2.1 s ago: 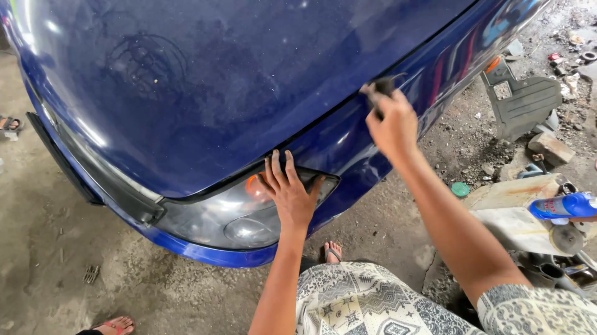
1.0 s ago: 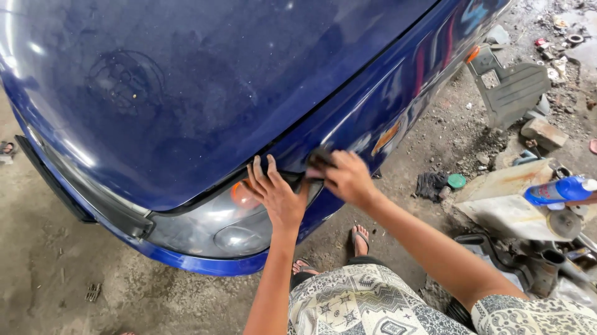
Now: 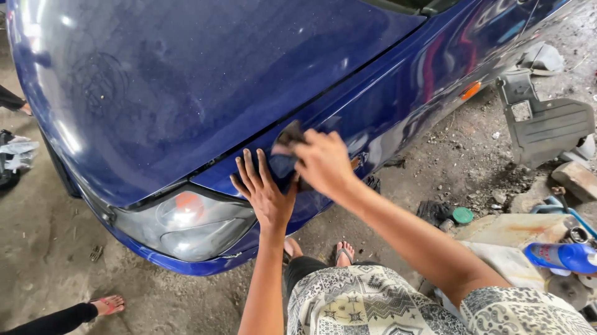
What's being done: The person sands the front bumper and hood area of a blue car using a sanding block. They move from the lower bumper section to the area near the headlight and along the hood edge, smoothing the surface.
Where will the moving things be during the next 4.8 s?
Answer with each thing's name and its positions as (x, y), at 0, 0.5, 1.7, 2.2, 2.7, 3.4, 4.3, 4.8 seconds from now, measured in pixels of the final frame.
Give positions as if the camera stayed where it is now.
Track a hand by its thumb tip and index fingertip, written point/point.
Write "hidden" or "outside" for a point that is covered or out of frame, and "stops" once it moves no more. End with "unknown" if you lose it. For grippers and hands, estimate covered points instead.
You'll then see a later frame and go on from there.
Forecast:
folded dark sandpaper: (288, 139) (318, 109) (290, 121) (277, 130) (310, 104) (357, 82) (341, 108) (292, 139)
left hand: (297, 174)/(258, 151) (294, 172)/(256, 150) (293, 171)/(255, 150) (291, 177)/(255, 151) (292, 173)/(256, 148) (314, 157)/(279, 128) (305, 157)/(271, 132) (255, 185)/(218, 168)
right hand: (297, 164)/(294, 157) (313, 131)/(306, 120) (293, 147)/(285, 131) (282, 153)/(262, 138) (311, 130)/(304, 119) (354, 105)/(340, 88) (333, 125)/(334, 129) (287, 158)/(285, 154)

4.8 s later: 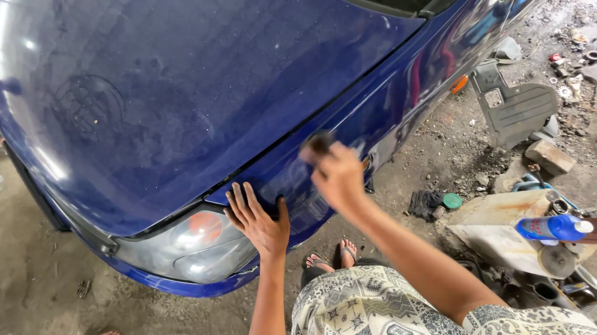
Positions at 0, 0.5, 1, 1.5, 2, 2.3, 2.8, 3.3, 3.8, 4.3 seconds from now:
folded dark sandpaper: (316, 147) (296, 169) (331, 160) (389, 108) (447, 49) (426, 86) (428, 48) (426, 42) (416, 56) (392, 72)
left hand: (280, 197)/(244, 183) (281, 198)/(245, 185) (312, 185)/(278, 166) (381, 135)/(357, 116) (400, 122)/(365, 112) (391, 124)/(366, 108) (391, 127)/(360, 111) (354, 137)/(319, 118) (339, 159)/(315, 131) (331, 168)/(299, 144)
right hand: (313, 165)/(312, 162) (301, 186)/(304, 188) (334, 171)/(336, 174) (391, 124)/(403, 129) (447, 69)/(442, 61) (430, 98)/(432, 97) (426, 69)/(426, 67) (418, 65)/(418, 60) (407, 77)/(407, 50) (388, 88)/(382, 75)

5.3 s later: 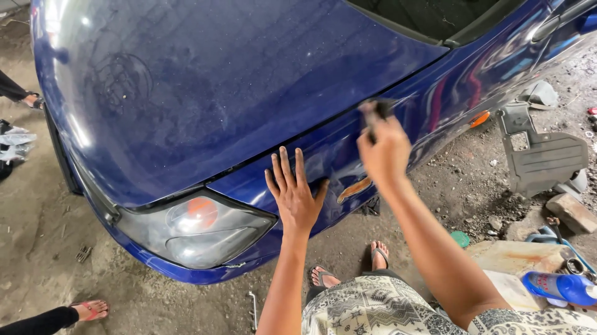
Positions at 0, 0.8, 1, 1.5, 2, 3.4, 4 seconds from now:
folded dark sandpaper: (375, 113) (382, 88) (316, 125) (307, 137) (322, 152) (361, 101) (380, 94)
left hand: (326, 179)/(299, 149) (327, 179)/(297, 149) (326, 180)/(298, 150) (324, 180)/(298, 149) (325, 178)/(298, 148) (303, 159)/(287, 135) (305, 160)/(286, 134)
right hand: (367, 131)/(362, 111) (378, 110)/(377, 97) (316, 149)/(309, 138) (311, 161)/(306, 151) (326, 174)/(324, 167) (359, 124)/(352, 111) (373, 114)/(373, 108)

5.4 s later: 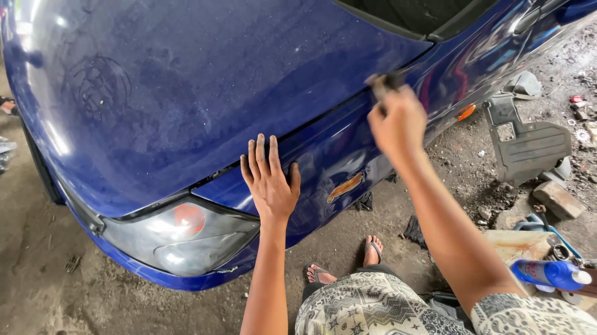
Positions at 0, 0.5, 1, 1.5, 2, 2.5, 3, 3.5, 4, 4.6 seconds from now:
folded dark sandpaper: (384, 86) (379, 91) (389, 92) (419, 77) (464, 34) (472, 25) (473, 35) (454, 54) (436, 78) (509, 9)
left hand: (294, 161)/(273, 137) (295, 161)/(274, 135) (365, 144)/(356, 114) (416, 100)/(413, 75) (421, 99)/(415, 67) (419, 102)/(414, 68) (422, 100)/(415, 67) (424, 99)/(416, 66) (424, 99)/(420, 63) (434, 92)/(431, 58)
right hand: (375, 105)/(376, 99) (372, 115)/(365, 102) (381, 112)/(376, 103) (420, 103)/(420, 95) (459, 59)/(460, 55) (470, 50)/(468, 43) (465, 57)/(461, 48) (446, 77)/(452, 78) (438, 97)/(440, 96) (496, 29)/(502, 39)

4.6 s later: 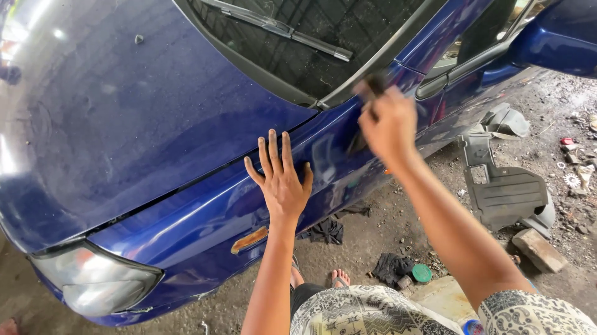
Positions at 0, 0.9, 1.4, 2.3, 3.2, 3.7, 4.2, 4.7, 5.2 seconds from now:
folded dark sandpaper: (372, 87) (360, 103) (360, 101) (298, 114) (192, 151) (170, 162) (137, 177) (146, 168) (164, 166)
left hand: (303, 162)/(285, 133) (306, 163)/(285, 134) (306, 171)/(285, 138) (180, 202)/(170, 181) (135, 211)/(124, 188) (120, 218)/(106, 197) (103, 223)/(94, 200) (78, 222)/(69, 200) (71, 224)/(64, 200)
right hand: (363, 105)/(369, 115) (355, 121)/(361, 126) (354, 123)/(353, 113) (293, 134)/(297, 131) (186, 175)/(195, 166) (169, 187)/(176, 179) (133, 198)/(143, 191) (141, 193)/(150, 182) (157, 183)/(168, 179)

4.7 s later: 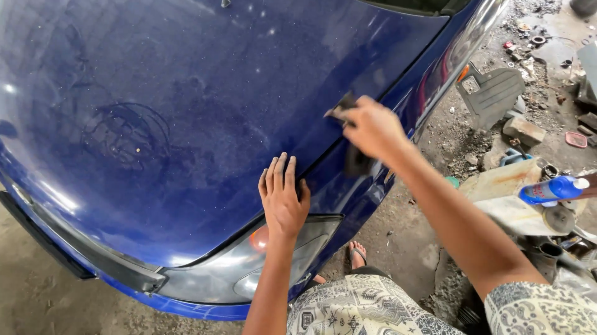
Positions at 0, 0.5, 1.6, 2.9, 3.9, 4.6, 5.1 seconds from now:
folded dark sandpaper: (342, 108) (361, 99) (338, 115) (338, 116) (324, 132) (249, 203) (234, 212)
left hand: (300, 180)/(293, 158) (298, 182)/(290, 159) (298, 182)/(290, 160) (276, 197)/(265, 177) (267, 219)/(252, 200) (232, 240)/(215, 224) (225, 251)/(206, 230)
right hand: (348, 131)/(343, 123) (358, 117)/(362, 112) (339, 140)/(343, 136) (337, 136)/(341, 131) (329, 149)/(328, 145) (253, 225)/(255, 218) (237, 235)/(237, 227)

